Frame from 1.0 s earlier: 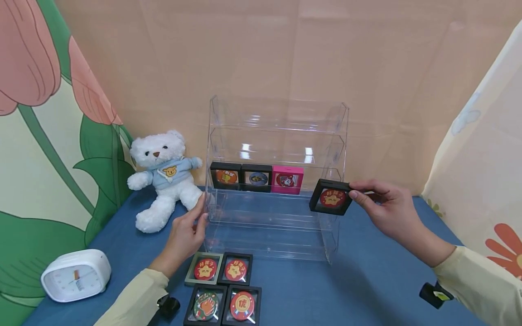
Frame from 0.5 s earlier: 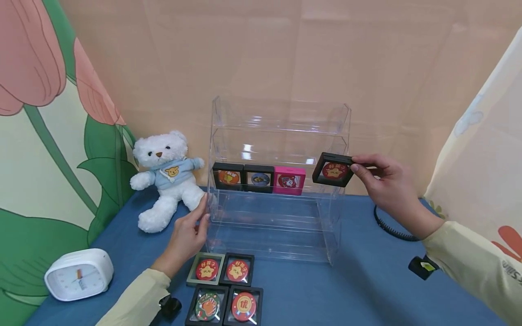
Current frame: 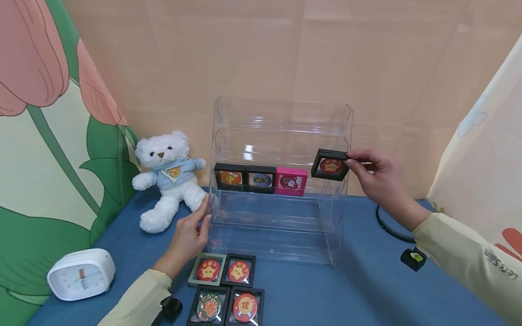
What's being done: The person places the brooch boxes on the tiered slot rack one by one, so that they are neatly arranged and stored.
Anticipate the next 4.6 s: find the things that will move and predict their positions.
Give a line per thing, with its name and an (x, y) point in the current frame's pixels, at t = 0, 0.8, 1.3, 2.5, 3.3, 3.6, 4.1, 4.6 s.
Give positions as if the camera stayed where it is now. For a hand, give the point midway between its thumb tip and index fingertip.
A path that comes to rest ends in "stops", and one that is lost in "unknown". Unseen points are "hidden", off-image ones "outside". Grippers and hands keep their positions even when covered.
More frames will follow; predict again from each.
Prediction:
black box with red star brooch: (330, 165) (324, 177) (321, 181) stops
right hand: (344, 160) (335, 170) (331, 176) (329, 178) (330, 177) (327, 188) (277, 253) (255, 298)

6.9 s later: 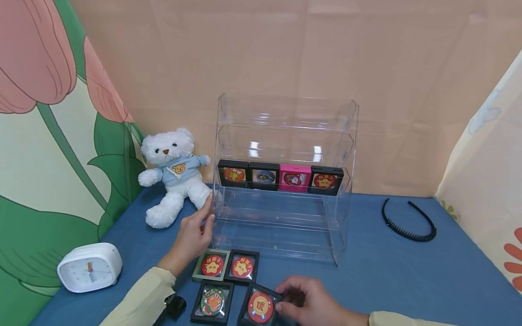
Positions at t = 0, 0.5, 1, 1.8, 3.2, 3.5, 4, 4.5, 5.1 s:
black box with red medal brooch: (260, 307) (282, 304) (285, 277) (284, 215) (254, 207) (252, 209) (243, 207) (236, 206) (233, 206)
right hand: (273, 299) (290, 289) (294, 265) (296, 210) (262, 203) (259, 203) (250, 203) (244, 202) (240, 201)

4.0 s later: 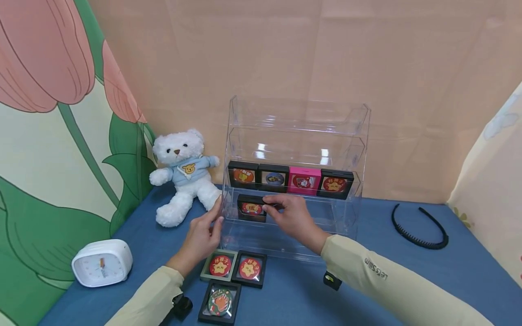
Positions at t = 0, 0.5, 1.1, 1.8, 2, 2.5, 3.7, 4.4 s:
black box with red medal brooch: (252, 208) (245, 207) (241, 207) stops
black box with red star brooch: (250, 269) (250, 269) (250, 269) (250, 269) (250, 269) (250, 269) (251, 269) (267, 289)
right hand: (259, 205) (252, 203) (249, 202) (250, 203) (252, 208) (249, 248) (255, 268) (273, 283)

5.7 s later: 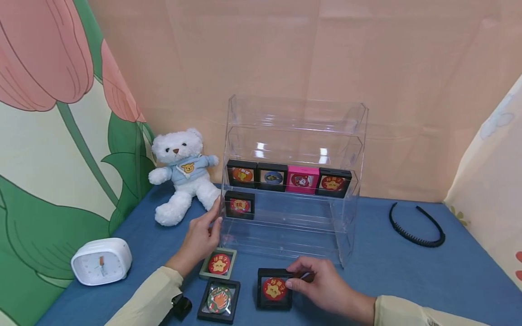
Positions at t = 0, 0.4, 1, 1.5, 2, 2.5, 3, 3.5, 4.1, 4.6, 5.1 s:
black box with red star brooch: (275, 289) (277, 278) (283, 257) (282, 232) (283, 211) (276, 203) (272, 207) (270, 209) stops
right hand: (282, 278) (285, 268) (293, 249) (291, 227) (293, 207) (285, 199) (280, 203) (277, 205) (275, 204) (277, 207) (243, 250)

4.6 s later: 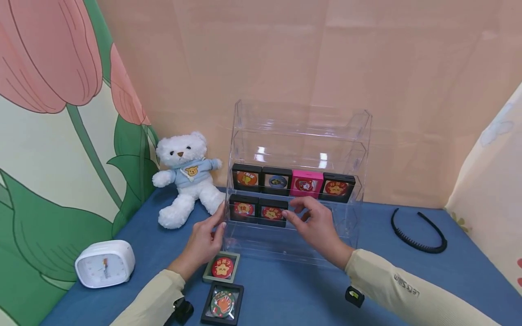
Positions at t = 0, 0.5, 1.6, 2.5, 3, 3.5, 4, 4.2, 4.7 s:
pale green box with red star brooch: (222, 267) (222, 267) (223, 267) (255, 280) (276, 293) (300, 275) (313, 234) (313, 220) (309, 208)
right hand: (281, 210) (248, 253) (228, 264) (260, 278) (281, 287) (305, 267) (322, 230) (324, 216) (317, 204)

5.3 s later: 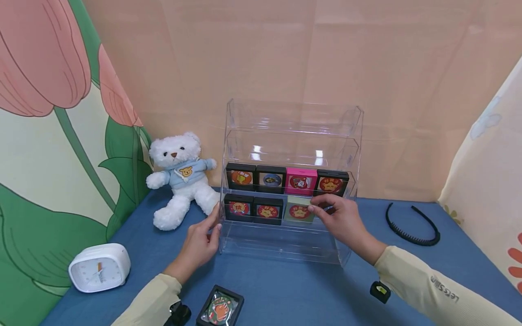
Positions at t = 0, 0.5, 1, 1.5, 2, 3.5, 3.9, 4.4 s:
black box with green and orange brooch: (220, 309) (220, 309) (220, 309) (220, 309) (220, 309) (235, 315) (262, 318) (306, 291)
right hand: (306, 206) (304, 210) (303, 211) (293, 219) (240, 287) (241, 313) (270, 311) (314, 281)

